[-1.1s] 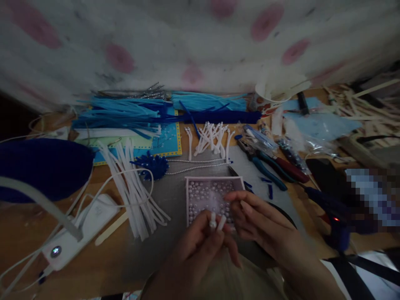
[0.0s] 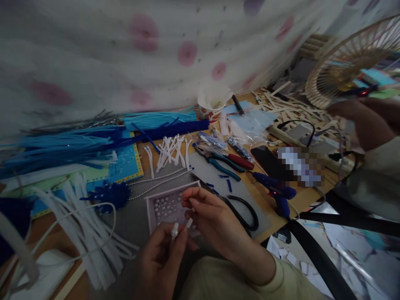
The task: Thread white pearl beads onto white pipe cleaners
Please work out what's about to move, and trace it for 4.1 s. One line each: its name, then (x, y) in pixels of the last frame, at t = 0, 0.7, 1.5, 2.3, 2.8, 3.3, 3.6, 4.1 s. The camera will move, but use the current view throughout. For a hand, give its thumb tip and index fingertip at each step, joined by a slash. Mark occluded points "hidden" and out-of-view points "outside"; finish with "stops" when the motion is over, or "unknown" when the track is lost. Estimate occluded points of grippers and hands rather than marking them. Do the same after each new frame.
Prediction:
white pipe cleaner with pearl tip: (174, 233) (172, 237) (171, 230) (168, 236) (172, 231) (179, 221) (175, 222) (170, 219)
short white pipe cleaner: (188, 225) (189, 225) (186, 220) (186, 224) (187, 218) (185, 217) (180, 218) (180, 211)
white pearl bead: (189, 201) (198, 200) (187, 214) (183, 223) (183, 220) (184, 216) (179, 216) (178, 214)
left hand: (192, 225)/(188, 238) (193, 224)/(188, 242) (186, 218)/(187, 232) (186, 220)/(187, 215) (187, 215)/(192, 209) (186, 216)/(197, 208) (182, 215)/(188, 230) (174, 212)/(187, 226)
right hand: (188, 203)/(187, 199) (199, 191)/(195, 190) (186, 212)/(188, 196) (182, 221)/(177, 212) (182, 215)/(184, 219) (184, 206)/(185, 212) (179, 209)/(180, 215) (177, 215)/(178, 213)

